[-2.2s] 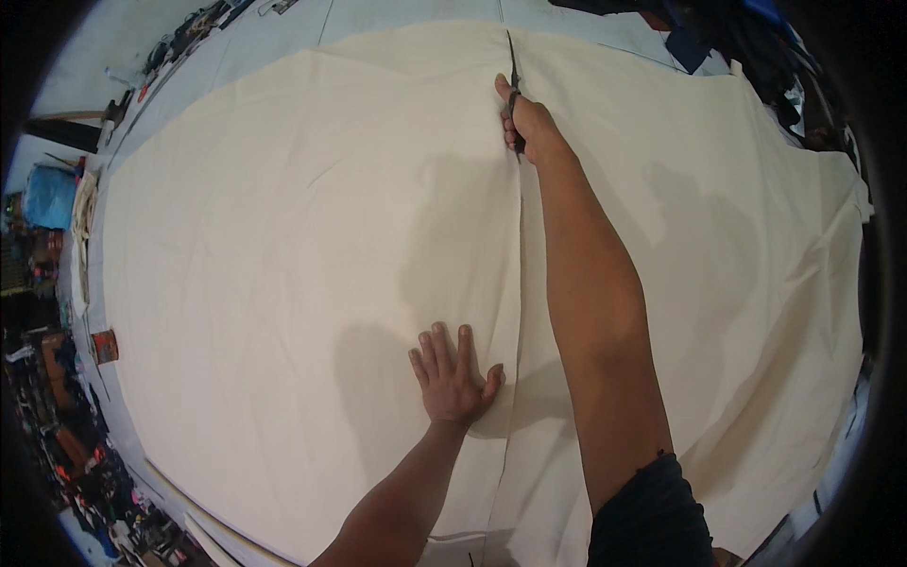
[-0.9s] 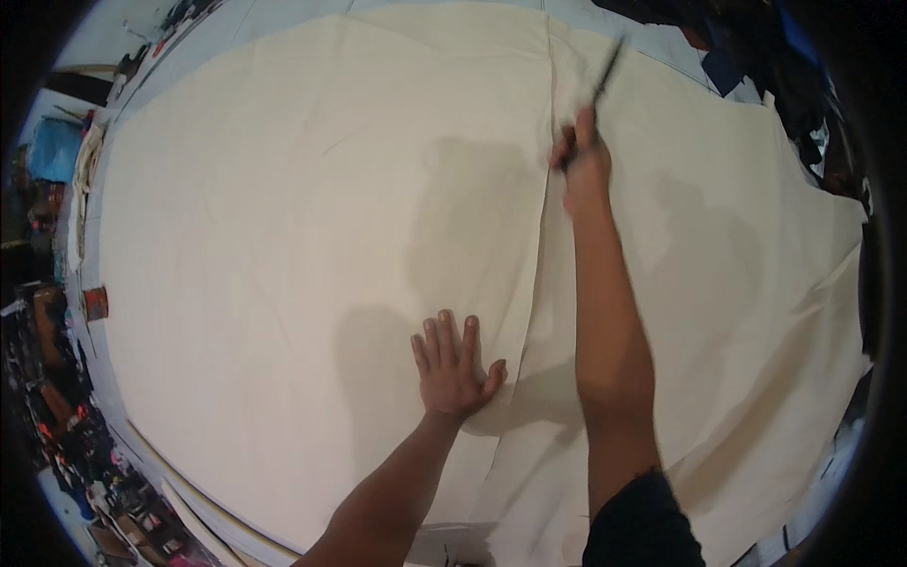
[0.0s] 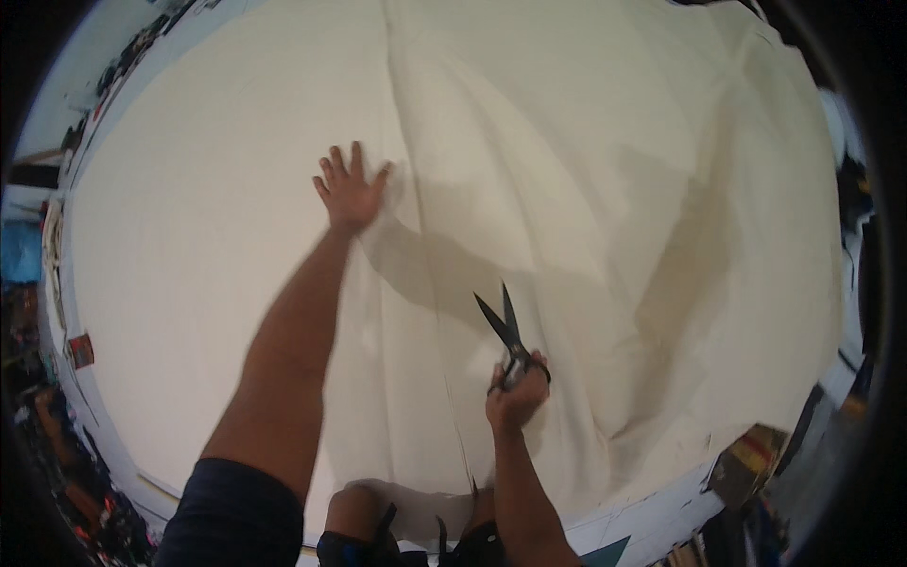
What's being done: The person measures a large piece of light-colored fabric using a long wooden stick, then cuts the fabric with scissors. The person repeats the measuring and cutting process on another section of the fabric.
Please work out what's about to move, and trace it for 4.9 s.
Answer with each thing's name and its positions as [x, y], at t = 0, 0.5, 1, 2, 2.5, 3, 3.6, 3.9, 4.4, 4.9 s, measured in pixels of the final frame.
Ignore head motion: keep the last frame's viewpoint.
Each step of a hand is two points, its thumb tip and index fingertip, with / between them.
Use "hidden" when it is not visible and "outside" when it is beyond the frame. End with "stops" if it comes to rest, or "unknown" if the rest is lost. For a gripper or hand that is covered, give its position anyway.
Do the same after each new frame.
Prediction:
black scissors: [513, 343] [561, 483] [537, 552] stops
long cream fabric sheet: [631, 227] [631, 227] [631, 227] [696, 261] [757, 268] [811, 297] [848, 246] [850, 244] hidden hidden
left hand: [391, 170]/[360, 147] [304, 492]/[303, 484] [318, 528]/[315, 521] outside outside [716, 541]/[677, 499] unknown
right hand: [504, 365]/[537, 354] [540, 460]/[556, 453] [530, 534]/[537, 529] [590, 452]/[588, 446] [765, 525]/[769, 508] unknown

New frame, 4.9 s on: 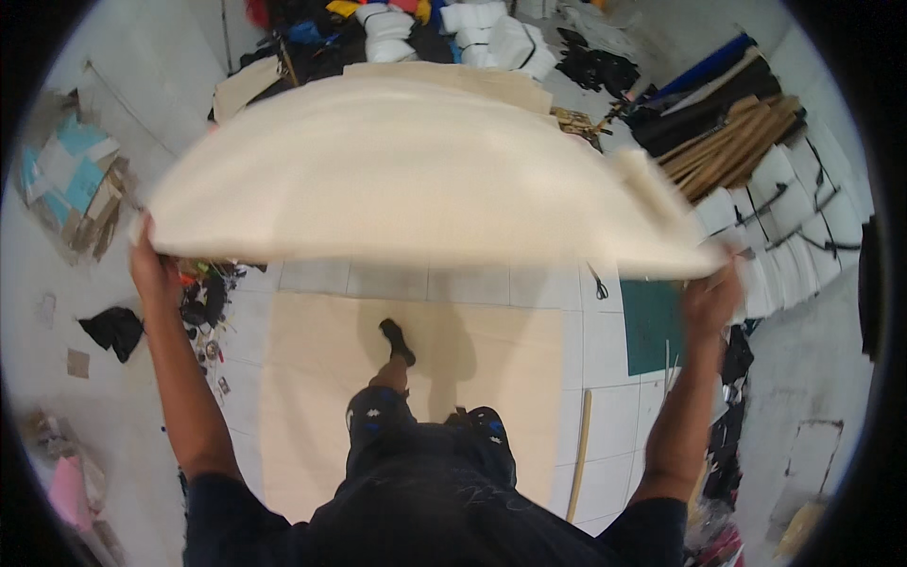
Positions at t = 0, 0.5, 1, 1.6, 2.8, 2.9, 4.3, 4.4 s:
long cream fabric sheet: [418, 170] [404, 339] [336, 513] [372, 551] [394, 558] [404, 554] outside outside
left hand: [153, 211]/[164, 204] [208, 451]/[213, 451] outside/[278, 566] outside [285, 563]/[284, 558] [277, 561]/[275, 556] outside outside
right hand: [680, 254]/[694, 240] [489, 512]/[509, 512] outside outside [559, 560]/[578, 540] [565, 559]/[585, 539] outside outside

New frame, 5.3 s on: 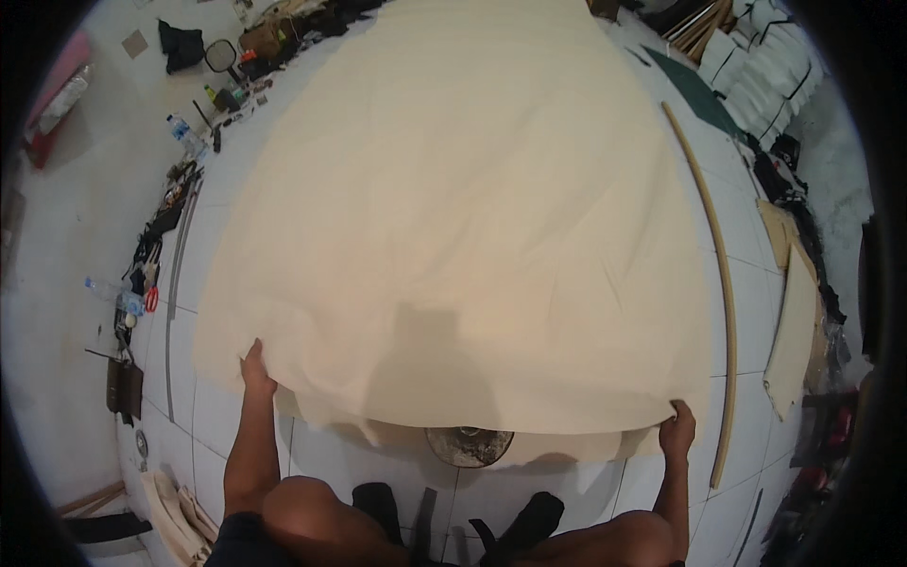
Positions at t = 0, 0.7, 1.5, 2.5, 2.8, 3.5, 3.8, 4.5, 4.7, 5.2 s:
long cream fabric sheet: [461, 213] [505, 54] [438, 204] [451, 127] [501, 242] [490, 214] [486, 206] [488, 301] [486, 287] [523, 277]
rusty red metal can: [469, 444] [469, 444] [469, 444] [469, 444] [469, 444] [469, 444] [463, 432] [472, 520] [478, 510] [481, 510]
left hand: [244, 332]/[251, 328] [82, 194]/[73, 189] [253, 360]/[234, 360] [143, 252]/[151, 247] [232, 339]/[233, 336] [281, 363]/[292, 363] [303, 359]/[319, 364] [310, 369]/[317, 370] [301, 367]/[310, 369] [283, 360]/[294, 362]

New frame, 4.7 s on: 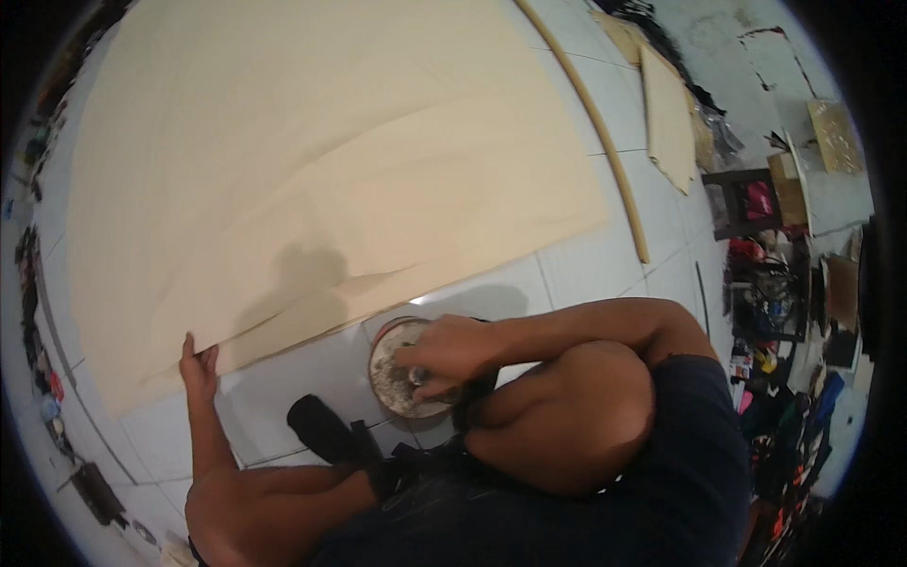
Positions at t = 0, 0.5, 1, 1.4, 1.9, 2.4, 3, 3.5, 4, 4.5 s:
long cream fabric sheet: [319, 156] [339, 124] [360, 70] [365, 128] [365, 128] [354, 167] [312, 205] [248, 176] [233, 205] [236, 200]
left hand: [187, 333]/[198, 332] [170, 339]/[182, 336] [68, 334]/[79, 322] [177, 353]/[185, 350] [165, 361]/[172, 359] [162, 372]/[167, 372] [183, 363]/[187, 371] [95, 342]/[96, 336] [118, 385]/[114, 387] [148, 381]/[149, 383]
right hand: [421, 393]/[419, 367] [563, 205]/[561, 220] [642, 65]/[636, 72] [596, 208]/[594, 224] [585, 214]/[581, 231] [572, 208]/[589, 196] [468, 255]/[464, 218] [463, 262]/[463, 218] [470, 259]/[471, 214] [476, 260]/[476, 214]

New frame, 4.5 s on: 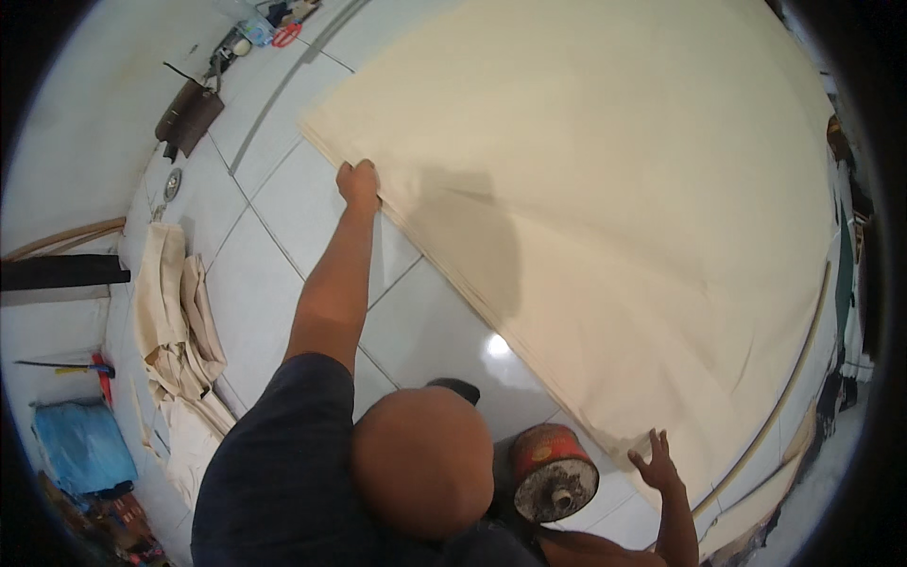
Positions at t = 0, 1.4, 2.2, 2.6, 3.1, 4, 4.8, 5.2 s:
long cream fabric sheet: [595, 206] [580, 188] [587, 190] [647, 234] [647, 234] [647, 234] [611, 276] [568, 233]
left hand: [368, 164]/[365, 166] [335, 136]/[332, 148] [381, 107]/[357, 90] [442, 149]/[437, 116] [497, 243]/[514, 203] [569, 390]/[604, 356] [532, 320]/[550, 273] [537, 325]/[554, 277]
right hand: [628, 458]/[656, 432] [626, 464]/[658, 436] [620, 476]/[655, 446] [618, 458]/[648, 437] [622, 446]/[643, 428] [683, 468]/[693, 477] [688, 459]/[703, 465] [544, 511]/[550, 487]

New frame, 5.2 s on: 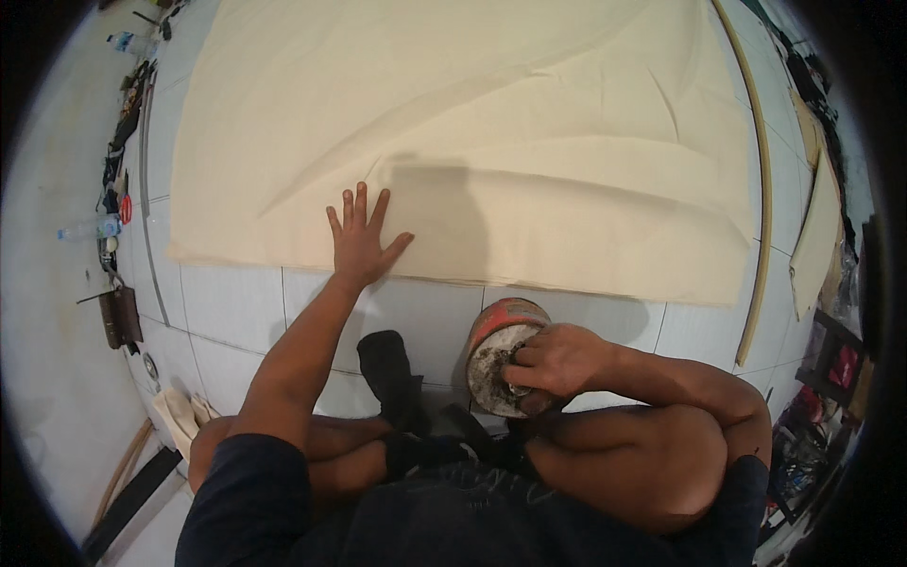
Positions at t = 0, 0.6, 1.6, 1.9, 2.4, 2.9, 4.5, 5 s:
rusty red metal can: [509, 357] [523, 301] [595, 194] [595, 194] [595, 194] [595, 194] hidden hidden
left hand: [408, 236]/[384, 190] [409, 240]/[386, 194] [399, 255]/[390, 231] [368, 523]/[350, 465] unknown
right hand: [531, 399]/[513, 372] [532, 321]/[551, 300] [492, 328]/[505, 270] outside/[698, 558] [747, 511]/[736, 517] [842, 376]/[834, 379] unknown

